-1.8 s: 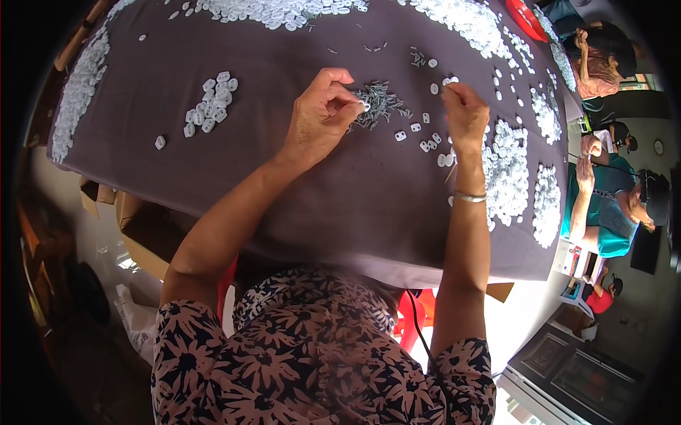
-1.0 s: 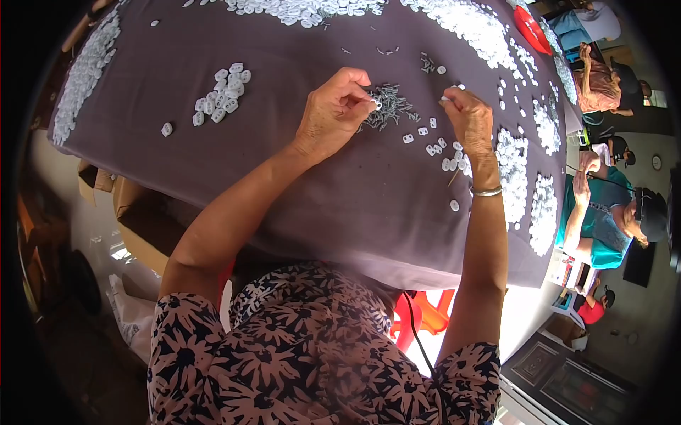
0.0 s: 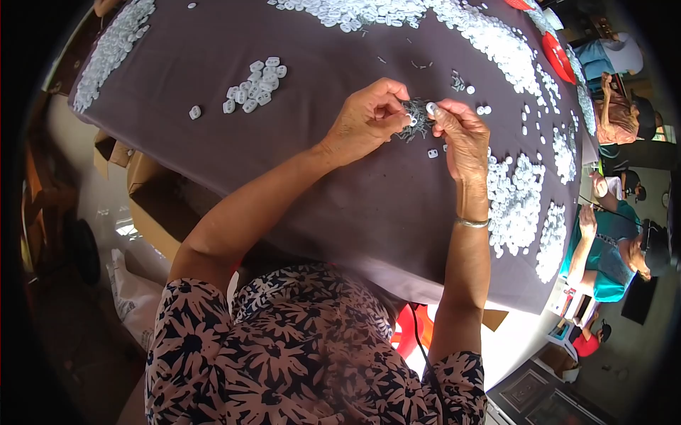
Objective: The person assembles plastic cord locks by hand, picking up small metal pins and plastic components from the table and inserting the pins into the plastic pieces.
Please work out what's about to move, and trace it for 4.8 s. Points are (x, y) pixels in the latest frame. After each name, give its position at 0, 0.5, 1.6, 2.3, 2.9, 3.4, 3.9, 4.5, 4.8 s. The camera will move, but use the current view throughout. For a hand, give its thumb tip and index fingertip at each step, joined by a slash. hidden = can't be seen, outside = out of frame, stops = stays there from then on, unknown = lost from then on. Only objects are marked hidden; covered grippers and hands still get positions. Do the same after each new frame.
white oval cord lock housing: (431, 108) (421, 111) (408, 121) (413, 125) (410, 136) (402, 137) (398, 135) (296, 101) (296, 101)
left hand: (408, 119)/(406, 100) (405, 123)/(405, 98) (404, 126)/(404, 101) (406, 120)/(410, 107) (407, 128)/(415, 117) (400, 129)/(419, 124) (395, 124)/(413, 113) (283, 85)/(284, 75) (365, 115)/(369, 104)
right hand: (437, 111)/(436, 104) (430, 111)/(427, 106) (413, 122)/(414, 116) (407, 131)/(414, 117) (394, 137)/(409, 125) (382, 140)/(407, 141) (385, 133)/(405, 138) (465, 134)/(467, 124) (455, 138)/(460, 132)

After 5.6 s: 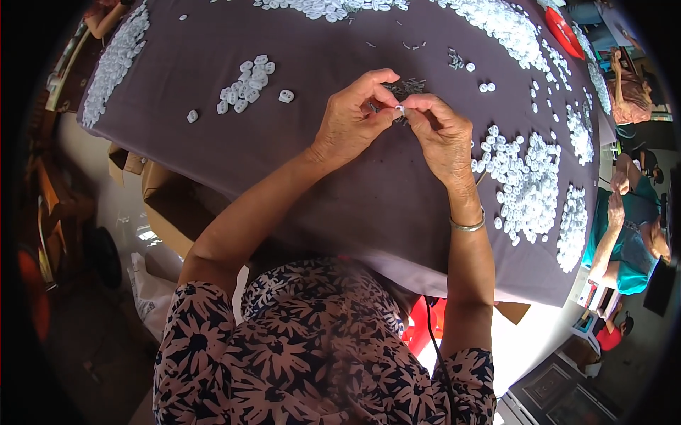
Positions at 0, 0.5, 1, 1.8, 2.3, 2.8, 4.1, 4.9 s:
white plastic cord lock plunger: (400, 108) (402, 109) (403, 109) (395, 100) (398, 106) (408, 116) (408, 126) (402, 126)
small metal pin: hidden hidden hidden (441, 110) (440, 114) (437, 112) (409, 116) (403, 118)
left hand: (395, 111)/(396, 78) (397, 112)/(397, 80) (397, 110)/(398, 81) (389, 101)/(386, 78) (394, 107)/(393, 83) (404, 115)/(405, 92) (404, 126)/(409, 94) (396, 123)/(399, 91)
right hand: (410, 109)/(409, 103) (409, 112)/(406, 112) (408, 110)/(402, 110) (451, 108)/(452, 104) (448, 117)/(450, 114) (445, 107)/(445, 107) (418, 118)/(416, 109) (413, 114)/(410, 108)

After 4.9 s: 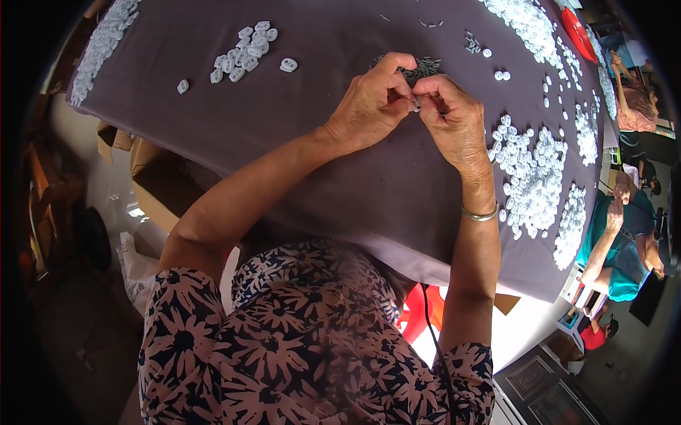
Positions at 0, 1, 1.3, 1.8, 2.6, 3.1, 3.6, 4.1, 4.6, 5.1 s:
white plastic cord lock plunger: (415, 106) (420, 106) (419, 110) (424, 109) (412, 75) (415, 85) (416, 89) (427, 101) (426, 104) (426, 107)
small metal pin: (414, 99) (419, 97) (416, 100) (423, 104) (413, 70) hidden hidden hidden (430, 98) (429, 101)
white oval cord lock housing: hidden hidden hidden hidden (482, 153) (482, 153) (482, 153) (475, 150) (440, 89) (436, 94)
left hand: (406, 103)/(412, 69) (415, 104)/(412, 99) (413, 106)/(411, 95) (417, 104)/(418, 81) (404, 76)/(404, 51) (409, 85)/(411, 57) (410, 88)/(413, 62) (421, 101)/(425, 74) (418, 102)/(425, 71) (418, 105)/(424, 77)
right hand: (425, 95)/(423, 88) (426, 94)/(426, 84) (421, 94)/(422, 86) (429, 85)/(428, 74) (472, 113)/(472, 110) (495, 136)/(495, 132) (476, 159)/(485, 145) (476, 151)/(481, 144) (446, 88)/(440, 79) (442, 91)/(434, 84)

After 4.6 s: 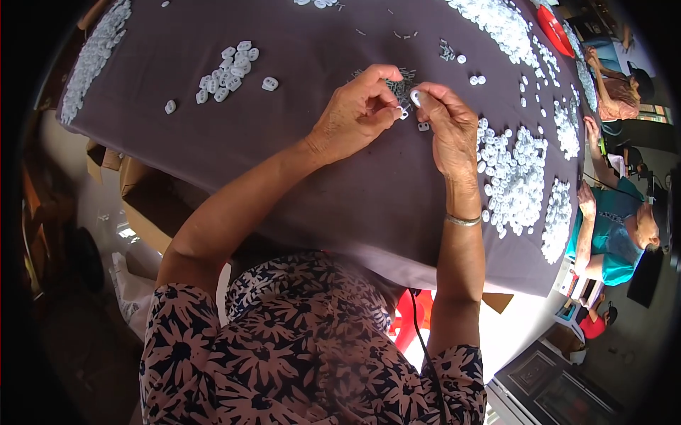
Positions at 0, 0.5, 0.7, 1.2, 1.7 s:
white oval cord lock housing: (416, 98) (413, 103) (412, 103) (407, 105) (399, 107)
left hand: (396, 112)/(400, 81) (396, 114)/(400, 88) (394, 114)/(396, 107) (393, 114)/(396, 109) (394, 112)/(394, 77)
right hand: (422, 96)/(416, 88) (419, 100)/(411, 93) (419, 101)/(411, 94) (412, 104)/(409, 96) (403, 108)/(401, 101)

